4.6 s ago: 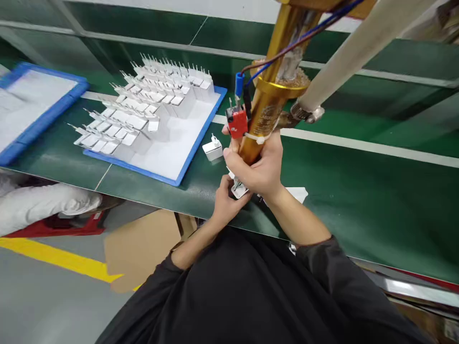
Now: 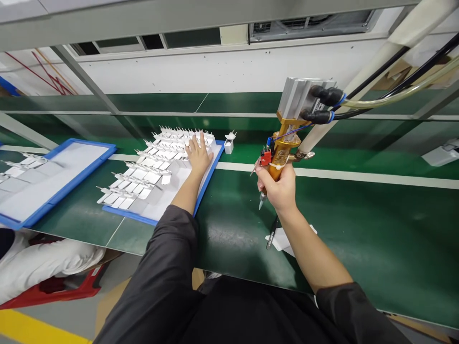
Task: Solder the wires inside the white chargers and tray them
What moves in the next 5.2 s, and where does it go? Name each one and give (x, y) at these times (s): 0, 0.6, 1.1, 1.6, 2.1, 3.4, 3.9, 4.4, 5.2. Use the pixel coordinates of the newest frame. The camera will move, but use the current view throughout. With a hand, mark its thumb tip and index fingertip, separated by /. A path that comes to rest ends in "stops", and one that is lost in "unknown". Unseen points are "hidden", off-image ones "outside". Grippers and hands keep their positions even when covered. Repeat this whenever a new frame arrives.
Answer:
gold dispensing gun with red switch: (282, 153) (282, 149) (283, 150) (277, 157) (270, 166) (265, 174) (264, 174) (264, 179) (267, 179)
white charger: (229, 144) (234, 138) (248, 175) (246, 223) (253, 235) (241, 237) (242, 235) (248, 237) (251, 234)
left hand: (212, 154)/(200, 134) (231, 145)/(222, 126) (235, 177)/(230, 148) (240, 221)/(233, 204) (257, 242)/(250, 226) (245, 239)/(241, 223) (245, 239)/(242, 224) (256, 238)/(249, 231) (263, 234)/(250, 225)

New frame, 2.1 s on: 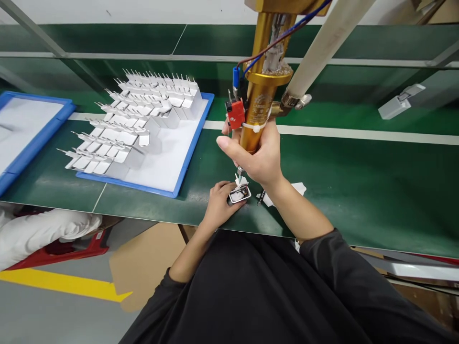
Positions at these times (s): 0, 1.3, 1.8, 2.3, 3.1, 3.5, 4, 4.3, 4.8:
gold dispensing gun with red switch: (260, 103) (253, 115) (252, 116) (251, 119) (255, 118) (255, 117) (265, 97) (276, 87) (273, 89)
white charger: (240, 194) (226, 195) (227, 194) (234, 195) (237, 192) (238, 191) (216, 193) (216, 191) (218, 187)
left hand: (244, 202)/(238, 187) (232, 198)/(228, 184) (232, 198)/(229, 185) (244, 197)/(236, 192) (251, 193)/(237, 185) (251, 193)/(238, 185) (224, 192)/(218, 183) (225, 196)/(220, 185) (228, 186)/(224, 176)
right hand: (217, 140)/(231, 127) (218, 152)/(227, 129) (215, 153)/(225, 133) (207, 161)/(222, 150) (216, 157)/(228, 139) (212, 159)/(230, 138) (231, 129)/(241, 124) (237, 113)/(254, 108) (241, 121)/(249, 106)

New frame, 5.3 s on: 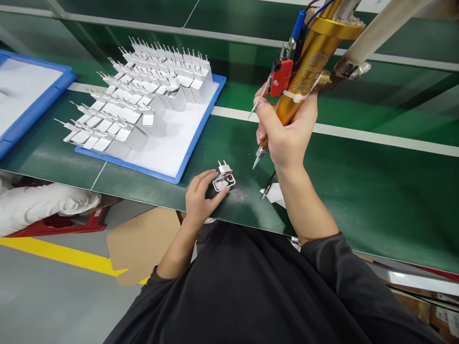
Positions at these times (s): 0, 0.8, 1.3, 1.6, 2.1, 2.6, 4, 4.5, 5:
gold dispensing gun with red switch: (308, 67) (307, 68) (307, 69) (304, 69) (303, 71) (302, 71) hidden hidden (296, 69)
white charger: (224, 180) (224, 180) (225, 174) (224, 177) (225, 179) (203, 161) hidden hidden hidden
white charger: (422, 96) (422, 96) (422, 96) (422, 96) (422, 96) (422, 96) hidden hidden (239, 175)
left hand: (226, 187)/(218, 173) (222, 190)/(222, 184) (229, 174)/(226, 157) (226, 181)/(228, 159) (232, 183)/(226, 170) (200, 152)/(198, 145) unknown
right hand: (263, 102)/(271, 87) (261, 95)/(270, 86) (258, 98)/(269, 85) (259, 97)/(266, 88) (257, 97)/(267, 93) (258, 98)/(268, 100) unknown

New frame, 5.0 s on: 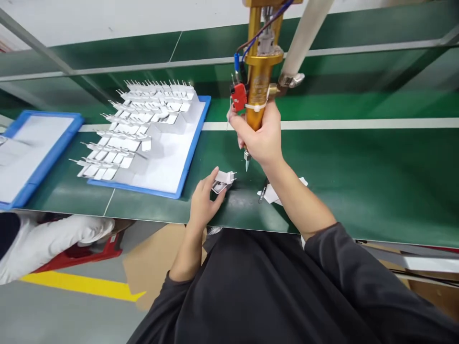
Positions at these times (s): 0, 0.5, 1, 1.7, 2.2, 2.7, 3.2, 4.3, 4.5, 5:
gold dispensing gun with red switch: (258, 86) (248, 100) (238, 111) (236, 113) (236, 115) (240, 114) (243, 114) (254, 95) stops
white charger: (222, 183) (231, 188) (230, 189) (231, 187) (232, 188) (237, 190) (237, 190) (225, 190) (219, 193) (216, 184)
left hand: (224, 189)/(217, 168) (238, 193)/(231, 177) (234, 195)/(229, 184) (234, 195)/(229, 183) (235, 196)/(230, 185) (247, 193)/(239, 187) (251, 191)/(239, 184) (233, 194)/(226, 185) (226, 194)/(222, 186) (224, 184)/(220, 174)
right hand: (231, 117)/(236, 109) (209, 139)/(225, 127) (204, 148)/(217, 136) (211, 144)/(216, 138) (204, 148)/(214, 142) (201, 153)/(215, 138) (211, 151)/(217, 130) unknown

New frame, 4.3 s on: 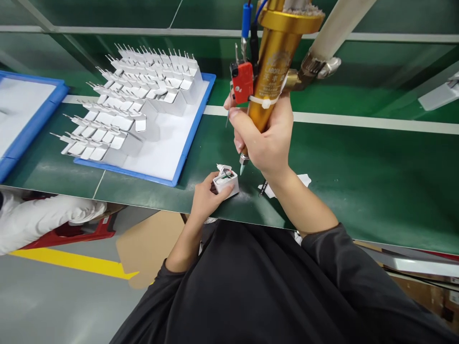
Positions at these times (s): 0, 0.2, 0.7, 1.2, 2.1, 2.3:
gold dispensing gun with red switch: (274, 70) (277, 65) (277, 68) (272, 70) (267, 77) (270, 78)
white charger: (227, 183) (220, 186) (217, 176) (219, 179) (217, 179) (200, 165)
left hand: (231, 186)/(225, 176) (224, 186)/(220, 177) (222, 175)/(219, 164) (220, 181)/(223, 157) (219, 173)/(213, 162) (199, 160)/(194, 149)

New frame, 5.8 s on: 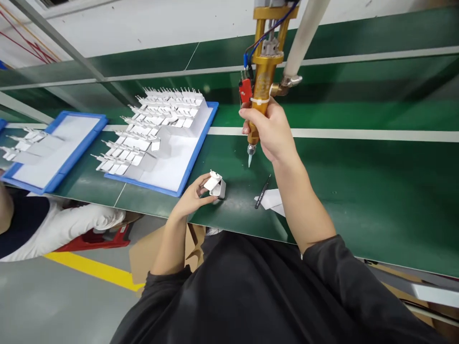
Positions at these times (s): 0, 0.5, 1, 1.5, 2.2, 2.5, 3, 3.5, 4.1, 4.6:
gold dispensing gun with red switch: (263, 84) (228, 111) (229, 116) (228, 121) (227, 121) (227, 121) (226, 121) (228, 127) (227, 121) (306, 109)
white charger: (217, 186) (214, 191) (221, 192) (216, 194) (217, 193) (217, 193) (222, 192) (228, 195) (227, 188) (232, 190)
left hand: (219, 197)/(216, 174) (217, 193)/(218, 182) (231, 198)/(226, 184) (228, 198)/(223, 184) (227, 198)/(223, 183) (228, 198)/(223, 184) (233, 198)/(227, 188) (242, 197)/(230, 192) (240, 194)/(230, 186) (241, 197)/(233, 189)
right hand: (240, 110)/(246, 108) (208, 139)/(216, 132) (195, 156)/(216, 137) (200, 157)/(213, 142) (202, 155)/(214, 140) (204, 156)/(214, 137) (193, 161)/(212, 143) (200, 164)/(212, 147) (200, 160)/(210, 141) (280, 134)/(287, 120)

